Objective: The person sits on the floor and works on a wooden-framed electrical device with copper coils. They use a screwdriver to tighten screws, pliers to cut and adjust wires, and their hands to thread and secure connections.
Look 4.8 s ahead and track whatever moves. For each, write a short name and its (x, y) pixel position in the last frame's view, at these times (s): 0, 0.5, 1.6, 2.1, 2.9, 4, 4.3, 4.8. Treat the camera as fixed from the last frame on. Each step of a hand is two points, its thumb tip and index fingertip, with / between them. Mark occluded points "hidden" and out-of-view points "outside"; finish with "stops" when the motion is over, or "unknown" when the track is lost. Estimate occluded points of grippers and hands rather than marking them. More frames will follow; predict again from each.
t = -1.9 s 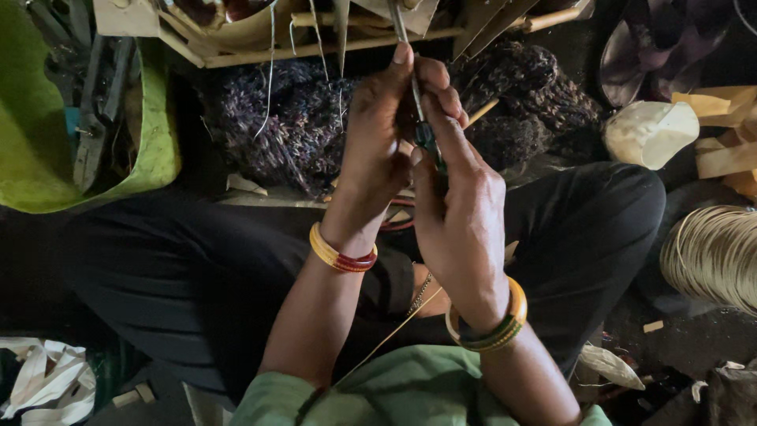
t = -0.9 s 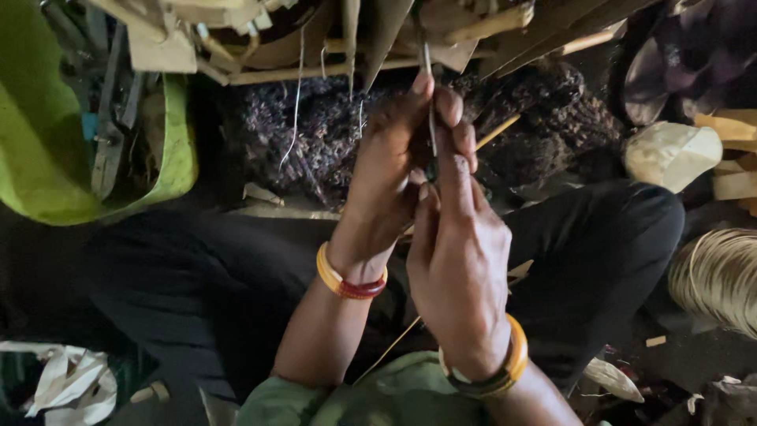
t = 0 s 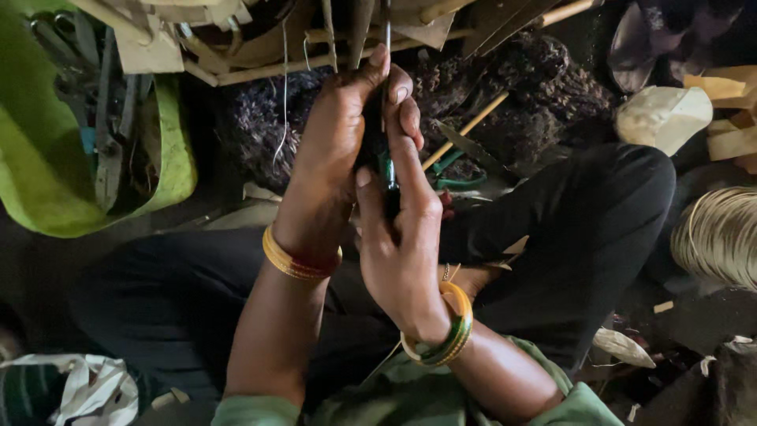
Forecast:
green-handled screwdriver: (386, 118) (364, 138) (323, 135) (309, 139) (332, 134) (337, 107) (361, 123) (364, 138)
left hand: (372, 51)/(391, 102) (365, 54)/(386, 85) (329, 113)/(365, 76) (313, 117)/(353, 88) (346, 125)/(372, 78) (341, 84)/(369, 94) (354, 74)/(378, 110) (361, 106)/(380, 145)
right hand: (365, 174)/(392, 105) (488, 109)/(478, 93) (431, 40)/(468, 1) (425, 36)/(426, 28) (421, 26)/(421, 8) (386, 151)/(383, 151) (357, 190)/(358, 215) (366, 210)/(369, 224)

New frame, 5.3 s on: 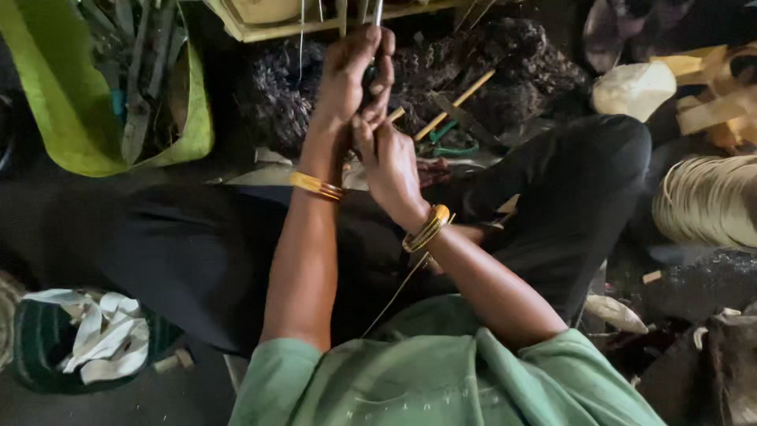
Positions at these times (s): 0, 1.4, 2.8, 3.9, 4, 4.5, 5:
green-handled screwdriver: (371, 57) (350, 85) (314, 70) (347, 103) (345, 103) (332, 111) (322, 114)
left hand: (373, 45)/(392, 65) (361, 47)/(397, 38) (287, 18)/(315, 40) (362, 60)/(359, 67) (360, 60)/(358, 66) (347, 56)/(351, 85) (331, 62)/(341, 81)
right hand: (358, 130)/(373, 149) (434, 15)/(432, 10) (441, 7)/(432, 21) (438, 14)/(423, 31) (438, 13)/(423, 31) (467, 10)/(459, 34) (439, 10)/(431, 36)

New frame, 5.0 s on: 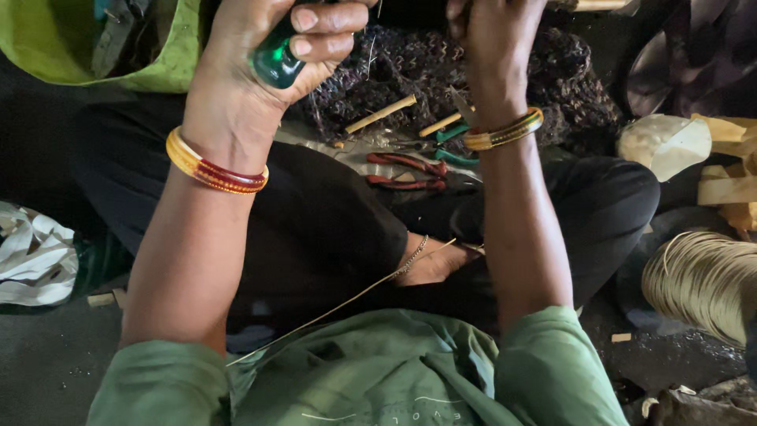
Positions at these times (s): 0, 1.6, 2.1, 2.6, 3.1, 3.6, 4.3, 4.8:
green-handled screwdriver: (290, 35) (337, 19) (342, 23) (351, 24) (349, 31) (346, 32) (369, 25) (402, 170)
left hand: outside outside outside outside outside outside outside (400, 182)/(407, 180)

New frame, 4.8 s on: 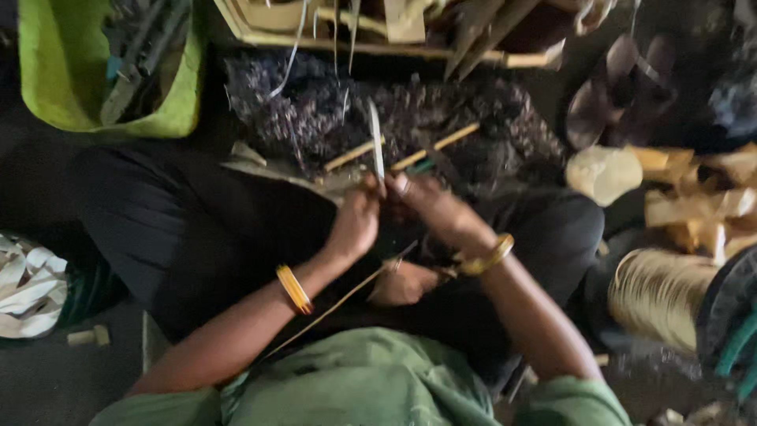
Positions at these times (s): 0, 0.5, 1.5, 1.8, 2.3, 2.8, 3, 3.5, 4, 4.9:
green-handled screwdriver: (382, 183) (400, 186) (437, 191) stops
red-handled pliers: (396, 196) (396, 196) (383, 201) (388, 169) (403, 168) (409, 199) (411, 150) (419, 167) (418, 207) (420, 249)
left hand: (380, 193)/(387, 192) (371, 54)/(381, 38) (385, 45)/(386, 43) (392, 46)/(389, 47) (310, 35)/(300, 11) (309, 52)/(314, 48) (321, 59)/(323, 50) (397, 92)/(401, 73) (382, 132)/(389, 113) (381, 144)/(380, 129)
right hand: (404, 175)/(389, 185) (432, 143)/(444, 112) (384, 242)/(354, 226) (397, 209)/(389, 186) (408, 195)/(410, 177) (412, 180)/(395, 162) (409, 148)/(394, 141) (420, 154)/(404, 153) (424, 197)/(398, 180) (404, 207)/(395, 194)

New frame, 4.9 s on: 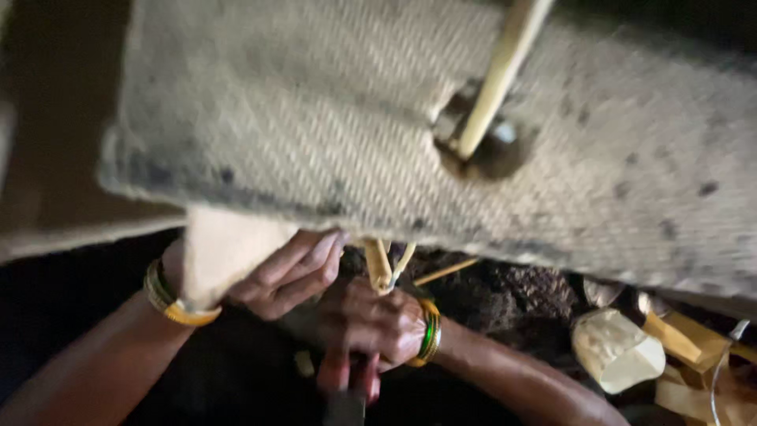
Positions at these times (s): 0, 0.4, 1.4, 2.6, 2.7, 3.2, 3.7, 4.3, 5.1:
red-handled pliers: (349, 385) (350, 340) (360, 366) (369, 292) stops
left hand: (327, 245)/(327, 229) (319, 237)/(328, 232) (320, 210)/(322, 182) (216, 77)/(208, 40) (220, 81)/(212, 46) (210, 75)/(212, 48) (228, 79)/(226, 56) (220, 80)/(220, 61) (228, 85)/(228, 65)
right hand: (347, 313)/(340, 295) (351, 285)/(342, 271) (353, 284)/(350, 261) (326, 103)/(342, 86) (332, 101)/(346, 84) (347, 103)/(361, 93) (349, 113)/(374, 90) (318, 112)/(341, 99) (303, 113)/(330, 92)

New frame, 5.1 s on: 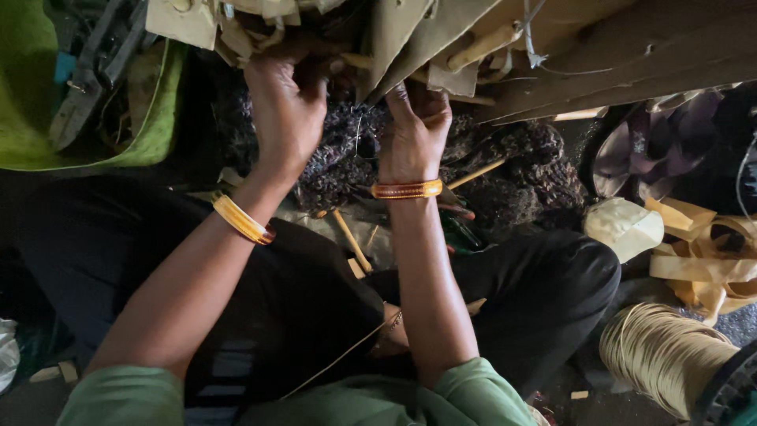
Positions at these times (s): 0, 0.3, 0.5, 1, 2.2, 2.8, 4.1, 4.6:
left hand: (327, 68)/(332, 51) (329, 74)/(327, 54) (335, 71)/(332, 50) (330, 73)/(323, 89) (332, 74)/(331, 84) (325, 42)/(327, 21) outside outside
right hand: (391, 81)/(408, 62) (393, 84)/(409, 65) (404, 80)/(422, 65) (397, 82)/(409, 67) (385, 80)/(392, 76) (440, 111)/(452, 86) (513, 2)/outside (525, 14)/outside

